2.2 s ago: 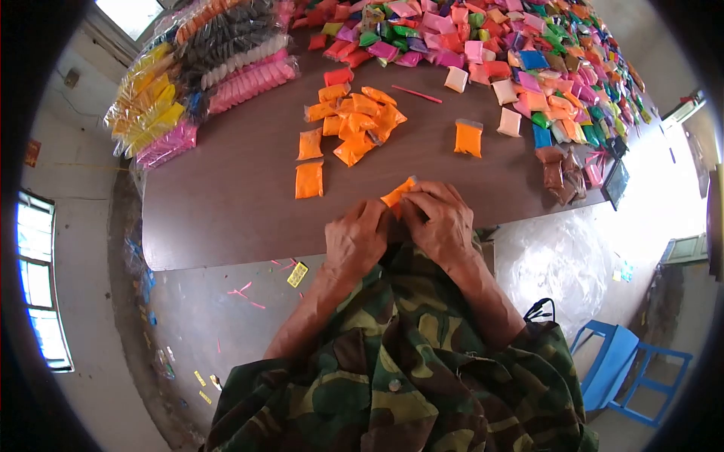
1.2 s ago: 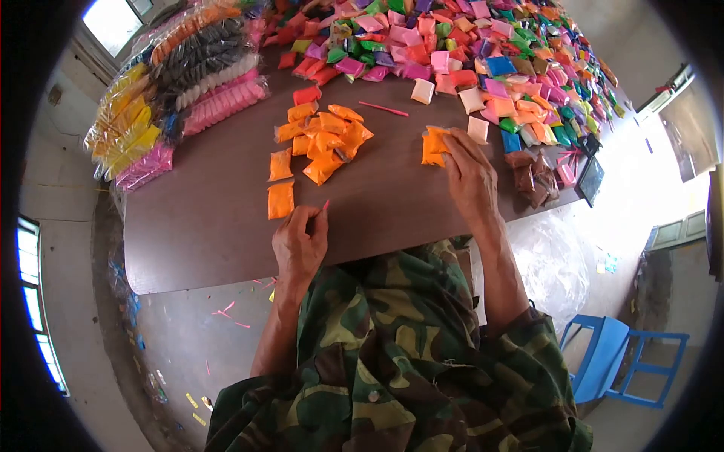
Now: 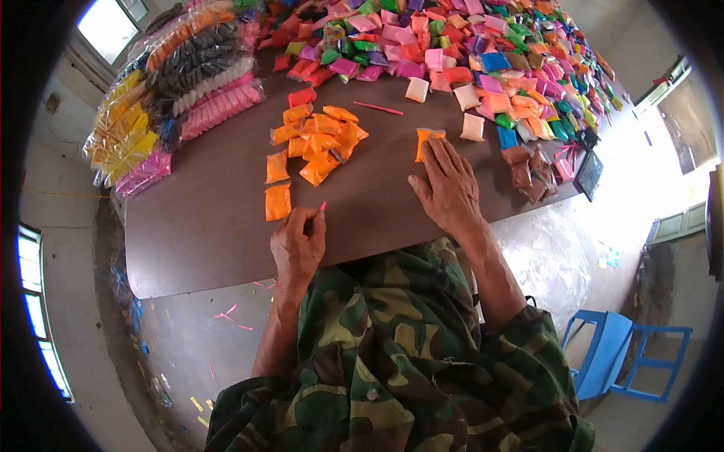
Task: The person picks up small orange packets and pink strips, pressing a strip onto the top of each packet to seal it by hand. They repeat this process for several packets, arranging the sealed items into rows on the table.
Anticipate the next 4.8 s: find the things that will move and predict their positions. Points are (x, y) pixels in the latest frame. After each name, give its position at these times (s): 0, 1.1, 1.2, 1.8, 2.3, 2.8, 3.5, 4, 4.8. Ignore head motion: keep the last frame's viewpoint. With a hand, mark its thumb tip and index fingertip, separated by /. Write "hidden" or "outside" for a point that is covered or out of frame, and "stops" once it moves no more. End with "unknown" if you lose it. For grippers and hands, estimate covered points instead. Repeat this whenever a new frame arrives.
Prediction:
pink plastic stick: (322, 207) (323, 207) (323, 208) (321, 209) (322, 207) (323, 208) (324, 207) (328, 207) (306, 206)
orange packet: (354, 134) (354, 134) (354, 134) (354, 134) (353, 147) (370, 197) (372, 196) (353, 225) (383, 188)
left hand: (320, 214)/(313, 217) (320, 214)/(313, 219) (320, 214)/(312, 218) (319, 215)/(313, 220) (319, 215)/(313, 219) (320, 215)/(314, 219) (321, 214)/(314, 216) (336, 211)/(338, 216) (314, 207)/(314, 222)
right hand: (414, 177)/(428, 143) (414, 180)/(432, 140) (414, 179)/(433, 138) (411, 178)/(429, 138) (357, 155)/(366, 134) (370, 214)/(380, 182) (377, 208)/(381, 185) (361, 223)/(354, 223) (390, 199)/(391, 181)

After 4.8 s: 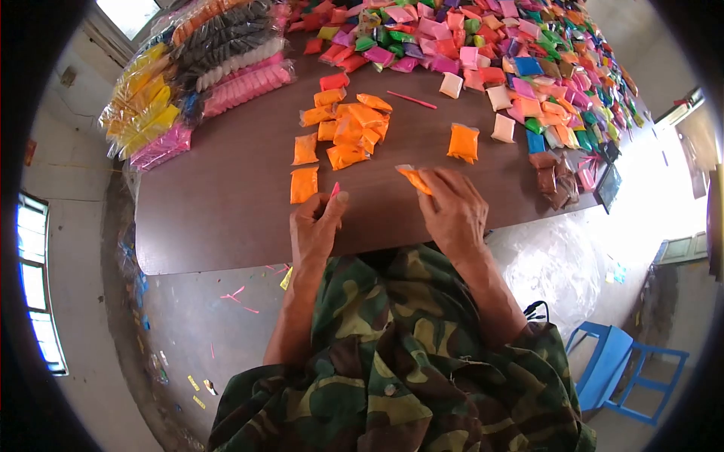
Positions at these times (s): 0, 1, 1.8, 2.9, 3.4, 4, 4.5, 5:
pink plastic stick: (335, 191) (338, 191) (340, 192) (388, 184) (418, 168) (401, 164) stops
left hand: (344, 192)/(341, 208) (344, 192)/(343, 213) (347, 194)/(345, 214) (381, 189)/(377, 189) (411, 169)/(407, 164) (394, 164)/(390, 165) (394, 176)/(389, 176) (394, 167)/(389, 166)
right hand: (421, 191)/(424, 173) (389, 228)/(403, 183) (397, 230)/(419, 181) (401, 218)/(416, 177) (406, 214)/(418, 177) stops

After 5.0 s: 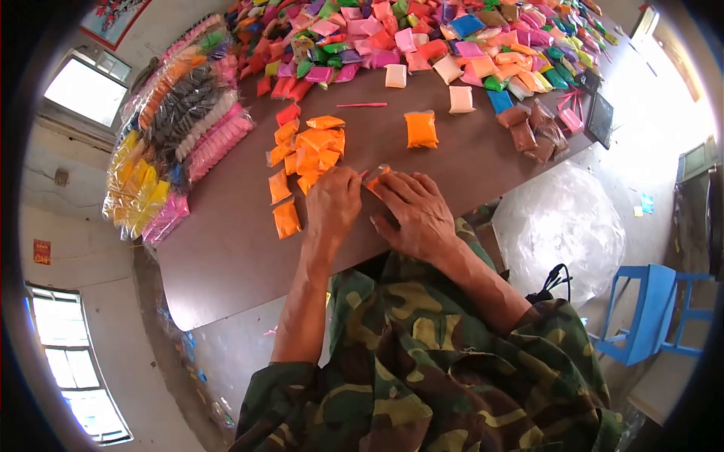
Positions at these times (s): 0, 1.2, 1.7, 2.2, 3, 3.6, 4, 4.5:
pink plastic stick: (363, 174) (335, 174) (333, 188) (335, 199) (364, 198) (368, 195) (375, 174) (376, 188)
orange packet: (377, 181) (395, 187) (386, 187) (376, 199) (377, 194) stops
left hand: (358, 178)/(353, 179) (333, 177)/(327, 179) (329, 198)/(326, 199) (331, 207)/(328, 209) (357, 202)/(354, 203) (361, 195)/(358, 195) (371, 178)/(367, 180) (365, 190)/(360, 189)
right hand: (381, 218)/(378, 183) outside (386, 215)/(386, 190) (385, 199)/(386, 185) (380, 214)/(379, 205) stops

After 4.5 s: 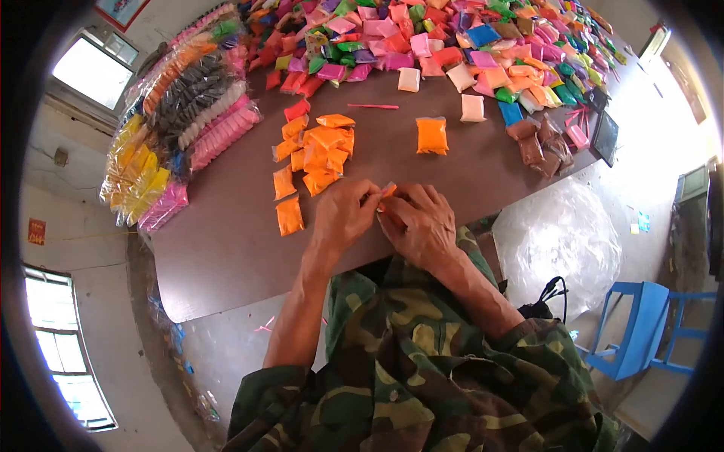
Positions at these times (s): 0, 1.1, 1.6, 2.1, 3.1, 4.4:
pink plastic stick: (384, 191) (345, 202) stops
orange packet: (387, 193) (458, 136) stops
left hand: (373, 192)/(368, 190) (341, 210)/(337, 209) stops
right hand: (388, 217)/(387, 203) (463, 141)/(466, 131) (460, 148)/(465, 135) (458, 155)/(462, 135) (455, 162)/(458, 134) (361, 152)/(352, 139)

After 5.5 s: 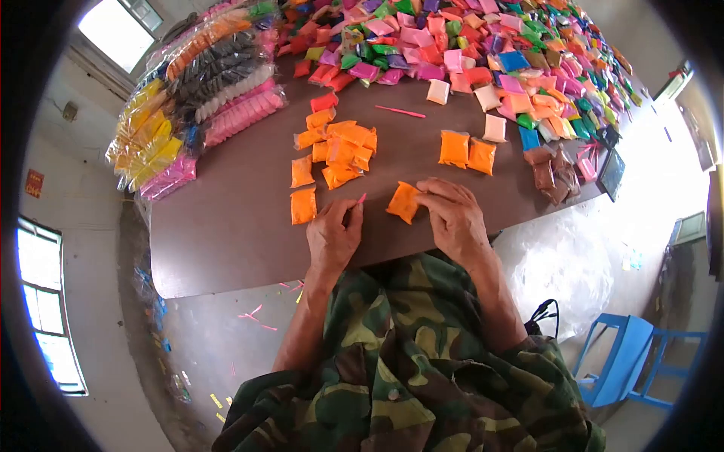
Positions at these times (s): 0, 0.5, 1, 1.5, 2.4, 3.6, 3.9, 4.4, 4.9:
pink plastic stick: (362, 199) (363, 199) (365, 201) (367, 193) (380, 217) (357, 208) (353, 204) (395, 203) (384, 224)
orange packet: (404, 201) (403, 191) (410, 184) (390, 203) (404, 214) (408, 193) (401, 217) (408, 214) (412, 213)
left hand: (359, 206)/(354, 205) (359, 206)/(353, 205) (364, 209)/(359, 206) (374, 198)/(371, 200) (383, 223)/(383, 218) (364, 213)/(360, 206) (355, 211)/(351, 204) (386, 207)/(385, 200) (375, 230)/(372, 224)
right hand: (427, 209)/(418, 199) (407, 201)/(410, 184) (431, 175)/(415, 177) (412, 193)/(392, 197) (406, 201)/(396, 198) (403, 199)/(405, 182) (405, 229)/(399, 211) (415, 234)/(410, 215) (417, 233)/(413, 216)

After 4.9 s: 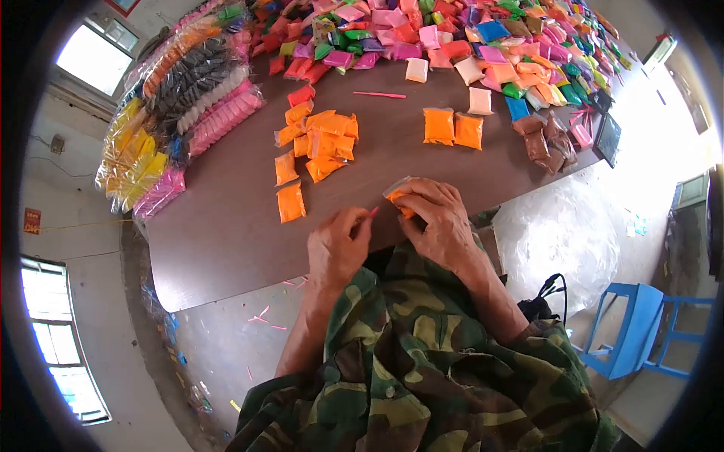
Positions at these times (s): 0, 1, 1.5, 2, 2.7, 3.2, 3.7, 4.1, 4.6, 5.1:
pink plastic stick: (373, 212) (338, 239) (229, 266) (204, 324) (214, 320) (213, 306) (212, 286) (380, 202) (393, 188) (400, 169)
left hand: (364, 219)/(360, 213) (324, 245)/(319, 251) (225, 279)/(225, 280) (208, 324)/(209, 328) (210, 325)/(210, 328) (201, 315)/(201, 317) (208, 292)/(209, 294) (372, 211)/(368, 203) (383, 188)/(380, 183) (393, 172)/(389, 171)

